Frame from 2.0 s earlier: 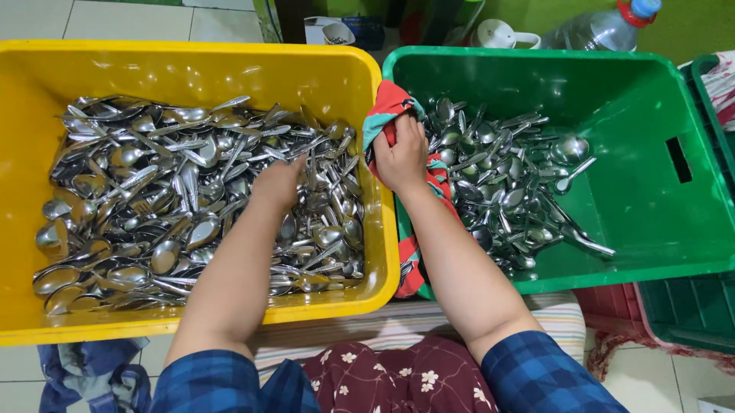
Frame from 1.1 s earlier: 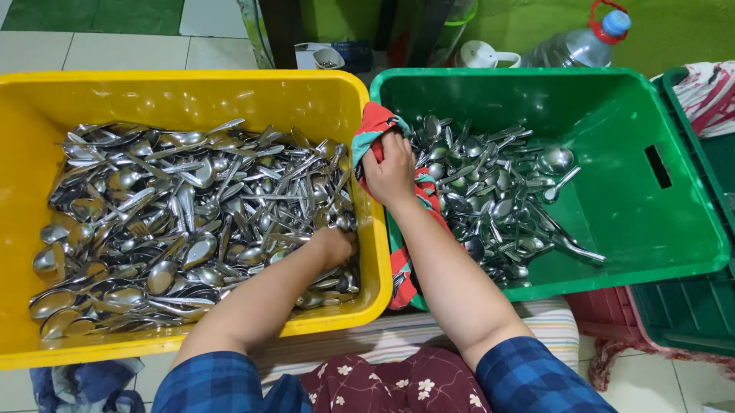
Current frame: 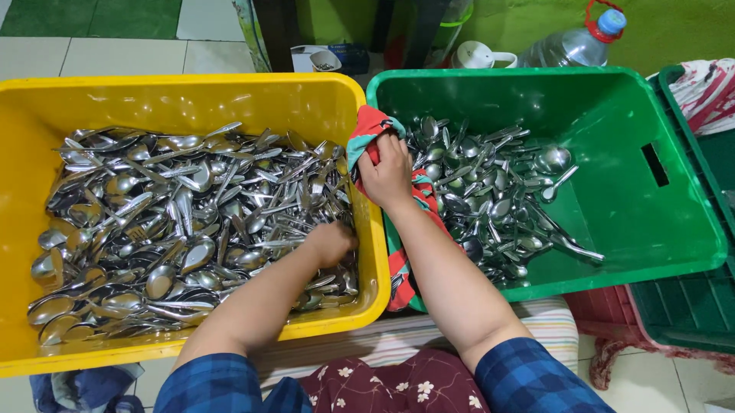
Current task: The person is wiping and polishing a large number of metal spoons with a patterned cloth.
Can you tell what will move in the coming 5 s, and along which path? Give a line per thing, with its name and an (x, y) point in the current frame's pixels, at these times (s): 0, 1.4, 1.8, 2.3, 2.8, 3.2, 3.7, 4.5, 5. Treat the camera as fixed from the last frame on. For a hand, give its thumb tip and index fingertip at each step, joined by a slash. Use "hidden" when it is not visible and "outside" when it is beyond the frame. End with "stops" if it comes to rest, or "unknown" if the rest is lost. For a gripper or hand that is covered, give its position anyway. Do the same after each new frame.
bunch of metal spoons: hidden (303, 208) (298, 204) hidden hidden hidden hidden hidden (344, 282)
left hand: (349, 252)/(352, 246) (287, 173)/(281, 172) (296, 171)/(288, 168) (328, 266)/(342, 259) (337, 272)/(347, 274) (335, 269)/(348, 269) (332, 268)/(340, 267) (337, 273)/(354, 271) (333, 277)/(343, 274)

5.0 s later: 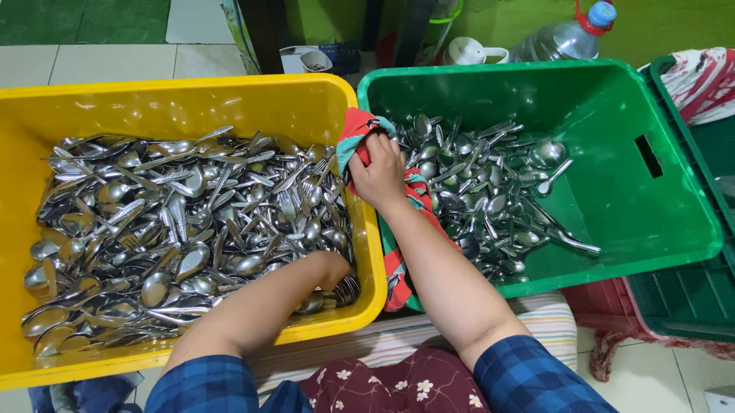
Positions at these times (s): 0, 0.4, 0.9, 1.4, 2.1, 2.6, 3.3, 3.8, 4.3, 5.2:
red and teal patterned cloth: (366, 142) (366, 142) (383, 139) (384, 152) (380, 149) (363, 176) (378, 188) (392, 166) (369, 186) (367, 151)
bunch of metal spoons: (342, 287) (328, 245) (278, 166) (289, 180) (300, 178) (318, 184) (312, 185) (345, 207) (280, 173) (296, 178)
left hand: (331, 281)/(341, 278) (326, 251)/(337, 238) (288, 154)/(276, 129) (296, 175)/(299, 149) (308, 178)/(310, 160) (348, 190)/(325, 170) (326, 186)/(326, 179) (378, 239)/(349, 175) (313, 179)/(267, 151) (329, 187)/(298, 157)
right hand: (353, 153)/(359, 135) (356, 155)/(361, 133) (362, 154)/(368, 135) (409, 145)/(403, 129) (369, 160)/(368, 139) (365, 187)/(339, 149) (361, 152)/(366, 139) (364, 156)/(362, 142) (356, 151)/(343, 138) (368, 154)/(372, 138)

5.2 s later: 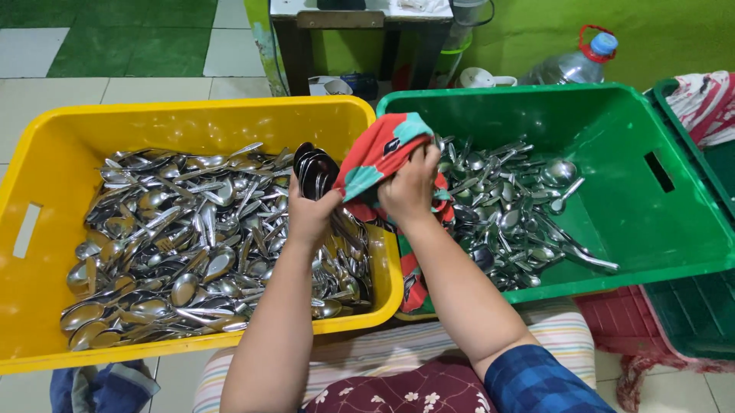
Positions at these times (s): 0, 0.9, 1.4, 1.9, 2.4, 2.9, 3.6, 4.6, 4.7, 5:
red and teal patterned cloth: (385, 161) (409, 160) (455, 157) (391, 185) (389, 193) (390, 196) (397, 186) (409, 159) (404, 159) (416, 170)
bunch of metal spoons: (322, 184) (374, 205) (369, 206) (337, 187) (349, 210) (361, 238) (368, 227) (344, 170) (335, 166) (321, 161)
left hand: (350, 192)/(324, 165) (405, 212)/(382, 186) (390, 215)/(374, 193) (365, 192)/(341, 173) (374, 200)/(343, 176) (380, 212)/(354, 187) (371, 233)/(364, 225) (370, 187)/(361, 193) (365, 186)/(358, 180) (352, 174)/(345, 161)
right hand: (386, 163)/(389, 149) (415, 180)/(434, 187) (446, 144)/(467, 134) (355, 197)/(362, 166) (356, 198)/(348, 180) (344, 197)/(344, 181) (368, 176)/(373, 161) (404, 153)/(405, 141) (399, 154)/(396, 148) (418, 158)/(392, 132)

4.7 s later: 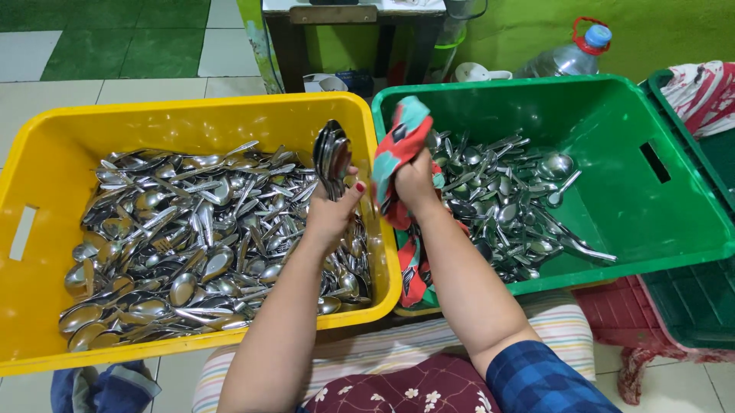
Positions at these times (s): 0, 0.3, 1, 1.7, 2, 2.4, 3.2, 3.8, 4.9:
red and teal patterned cloth: (402, 155) (413, 166) (383, 196) (374, 195) (378, 200) (436, 165) (368, 183) (386, 184) (415, 180)
bunch of metal spoons: (333, 163) (319, 157) (312, 157) (288, 158) (305, 157) (327, 164) (270, 162) (303, 154) (315, 160)
left hand: (363, 182)/(356, 177) (350, 170)/(343, 157) (357, 168)/(346, 170) (335, 178)/(330, 188) (346, 174)/(352, 178) (357, 182)/(359, 160) (310, 172)/(305, 167) (330, 166)/(332, 182) (350, 172)/(351, 169)
right hand: (396, 150)/(393, 144) (415, 153)/(389, 128) (360, 167)/(354, 172) (381, 149)/(384, 128) (391, 159)/(376, 146) (485, 130)/(478, 124) (365, 215)/(360, 155) (401, 143)/(386, 139) (376, 170)/(380, 157)

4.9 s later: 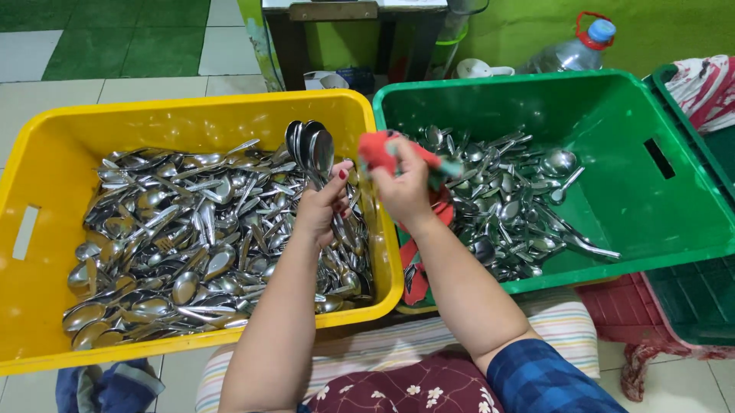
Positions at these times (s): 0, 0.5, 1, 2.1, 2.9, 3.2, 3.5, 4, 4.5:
red and teal patterned cloth: (413, 178) (384, 190) (385, 201) (377, 165) (387, 187) (426, 142) (407, 157) (409, 153) (409, 146)
bunch of metal spoons: (314, 158) (289, 155) (311, 160) (276, 162) (326, 183) (365, 188) (346, 177) (306, 163) (345, 164)
left hand: (348, 171)/(350, 167) (337, 166)/(332, 158) (356, 189)/(347, 172) (337, 169)/(329, 171) (358, 208)/(358, 195) (380, 209)/(373, 190) (377, 195)/(368, 188) (361, 192)/(352, 178) (369, 190)/(364, 191)
right hand: (375, 168)/(379, 155) (364, 195)/(362, 188) (367, 203)/(359, 204) (378, 151)/(407, 132) (358, 213)/(342, 193) (402, 152)/(423, 124) (377, 156)/(406, 143) (402, 145)/(405, 138) (386, 164)/(386, 156)

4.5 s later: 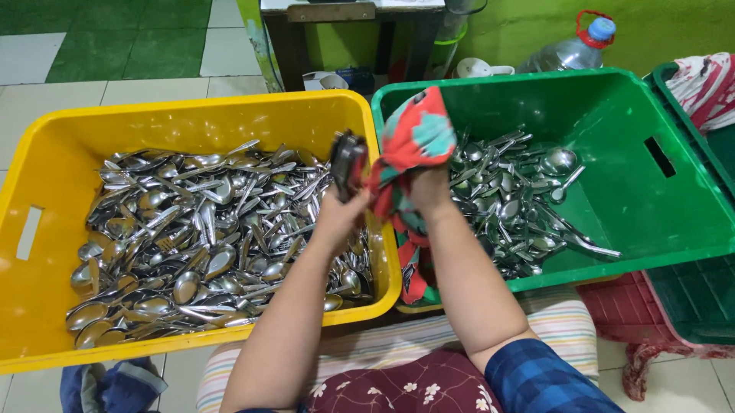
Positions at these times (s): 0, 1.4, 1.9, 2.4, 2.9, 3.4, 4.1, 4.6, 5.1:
red and teal patterned cloth: (411, 149) (373, 192) (377, 192) (385, 186) (376, 189) (393, 182) (380, 183) (382, 195) (406, 177)
bunch of metal spoons: (348, 168) (325, 170) (324, 176) (331, 178) (321, 179) (340, 177) (323, 179) (326, 189) (328, 189)
single metal spoon: hidden hidden hidden hidden hidden hidden (377, 132) (382, 137) (437, 112)
left hand: (372, 193)/(367, 194) (352, 187)/(357, 205) (363, 199)/(358, 218) (367, 204)/(369, 206) (357, 209)/(361, 215) (364, 208)/(363, 220) (353, 183)/(358, 188) (351, 184)/(350, 185) (368, 198)/(361, 199)
right hand: (389, 167)/(389, 159) (353, 191)/(351, 179) (372, 170)/(361, 158) (386, 153)/(379, 148) (358, 172)/(351, 158) (389, 151)/(389, 137) (373, 156)/(365, 155) (358, 178)/(364, 159) (398, 150)/(405, 144)

